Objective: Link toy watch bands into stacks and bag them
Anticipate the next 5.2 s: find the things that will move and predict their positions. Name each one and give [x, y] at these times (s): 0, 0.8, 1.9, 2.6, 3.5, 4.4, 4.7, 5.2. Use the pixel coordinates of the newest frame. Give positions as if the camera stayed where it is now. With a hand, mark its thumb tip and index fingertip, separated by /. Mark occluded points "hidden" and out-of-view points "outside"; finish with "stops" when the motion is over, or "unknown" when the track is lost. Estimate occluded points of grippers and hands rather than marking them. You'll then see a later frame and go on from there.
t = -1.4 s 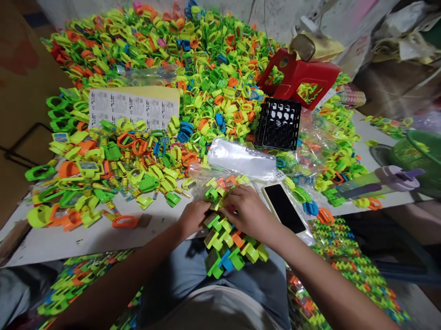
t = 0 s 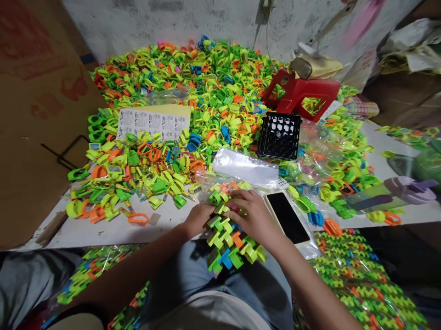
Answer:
green toy watch: hidden hidden [189, 209] [214, 215] [214, 212] stops
left hand: [216, 221]/[216, 219] [187, 205]/[194, 200] [203, 218]/[201, 215] [210, 221]/[214, 217] [211, 219]/[214, 217] [211, 222]/[216, 213] [211, 221]/[215, 216] [211, 221]/[214, 217]
right hand: [225, 212]/[225, 206] [243, 208]/[237, 208] [255, 213]/[250, 211] [265, 217]/[260, 214] [211, 214]/[211, 204] [221, 209]/[218, 210] [224, 210]/[224, 210] [226, 210]/[215, 203]

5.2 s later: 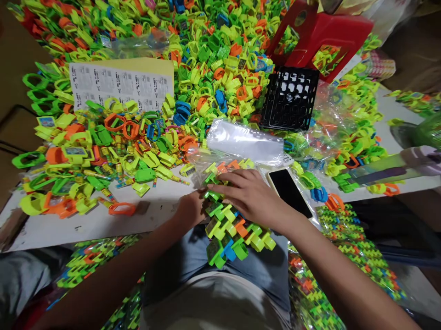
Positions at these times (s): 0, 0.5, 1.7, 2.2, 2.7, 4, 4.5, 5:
rack of stacked multicolored toy watches: [232, 220] [232, 218] [224, 215] [218, 236] [216, 246] [229, 230] [222, 204] [215, 196]
clear plastic bag: [212, 160] [212, 160] [223, 173] [220, 201] [219, 228] [233, 205] [220, 232] [207, 235]
left hand: [207, 205]/[210, 200] [207, 204]/[210, 200] [196, 184]/[196, 183] [183, 220]/[186, 223] [171, 263]/[175, 272] [110, 135]/[110, 125] [180, 273]/[178, 273] [184, 230]/[175, 229]
right hand: [225, 197]/[210, 189] [225, 199]/[209, 192] [255, 191]/[254, 191] [260, 233]/[256, 235] [267, 281]/[260, 284] unknown

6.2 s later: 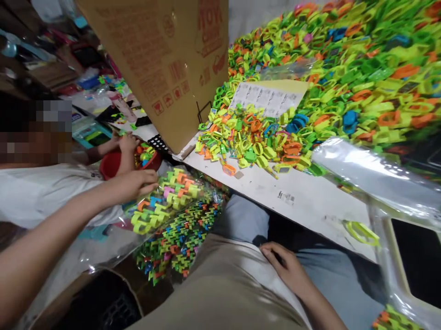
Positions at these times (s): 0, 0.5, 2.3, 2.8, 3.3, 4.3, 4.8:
rack of stacked multicolored toy watches: [165, 200] [176, 201] hidden hidden hidden hidden hidden
clear plastic bag: [141, 220] [171, 206] hidden hidden hidden hidden hidden
black plastic grid rack: outside outside outside outside [309, 191] [298, 205] [298, 205]
green toy watch: hidden hidden hidden hidden hidden [266, 166] [240, 187]
left hand: [157, 188]/[151, 191] [171, 180]/[168, 181] unknown
right hand: [263, 249]/[259, 253] [250, 243]/[250, 250] [321, 182]/[310, 182] outside [303, 218]/[295, 198] [262, 159]/[258, 157] [234, 179]/[232, 183]

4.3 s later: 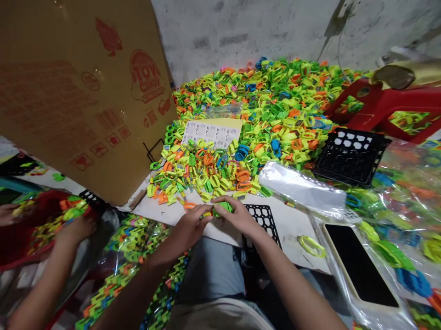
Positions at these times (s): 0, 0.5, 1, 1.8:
green toy watch: [222, 208] [199, 242] [196, 306] hidden
left hand: [209, 215]/[213, 210] [184, 251]/[186, 253] [173, 317]/[178, 317] outside
right hand: [215, 204]/[214, 199] [189, 238]/[190, 239] unknown

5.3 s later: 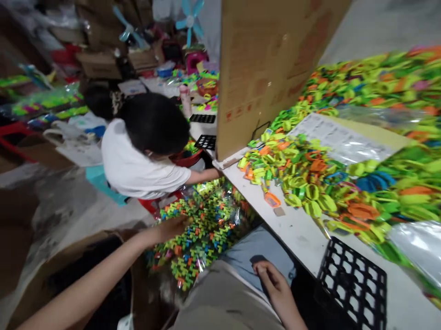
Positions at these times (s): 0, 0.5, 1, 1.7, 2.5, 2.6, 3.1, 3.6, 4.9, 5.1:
black plastic grid rack: [353, 284] [353, 284] [353, 284] [348, 282] [339, 293] [336, 296] [311, 284] [312, 286] [310, 291] [301, 277]
orange toy watch: [272, 199] [272, 199] [272, 199] [283, 190] [338, 219] [329, 217] [298, 217] [307, 233] [316, 240] [304, 230]
yellow toy watch: hidden hidden hidden [379, 291] [360, 310] [361, 316] [332, 304] [348, 298] [323, 249] [310, 236]
yellow toy watch: hidden hidden hidden hidden hidden hidden hidden hidden [344, 231] [337, 240]
right hand: [257, 267]/[254, 273] [274, 265]/[265, 271] [335, 232]/[328, 227] [382, 279]/[379, 281] [362, 296]/[369, 299] [359, 298]/[366, 299] [333, 287]/[339, 289] [343, 276]/[343, 275] [356, 241]/[347, 228] [367, 244]/[356, 228]

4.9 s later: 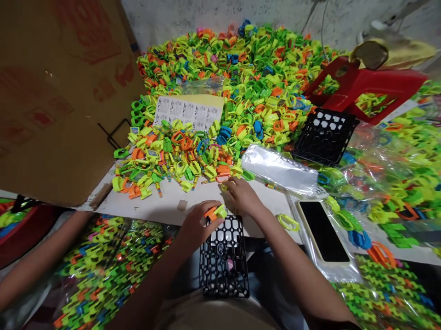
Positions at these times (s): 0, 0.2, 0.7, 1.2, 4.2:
black plastic grid rack: [224, 257] [215, 253] [215, 254] [215, 257] [219, 251]
orange toy watch: [210, 214] [200, 213] [202, 213] [204, 218] [210, 215]
yellow toy watch: [220, 212] [210, 210] [210, 208] [209, 212] [221, 215]
yellow toy watch: [225, 187] [226, 195] [241, 207] [226, 209] [229, 215]
left hand: [219, 220]/[219, 205] [212, 218]/[211, 203] [217, 216]/[219, 202] [219, 224]/[219, 203] [54, 309]/[63, 302]
right hand: [228, 193]/[222, 186] [234, 189]/[226, 182] [222, 207]/[226, 204] [214, 217]/[214, 215] [220, 190]/[218, 184]

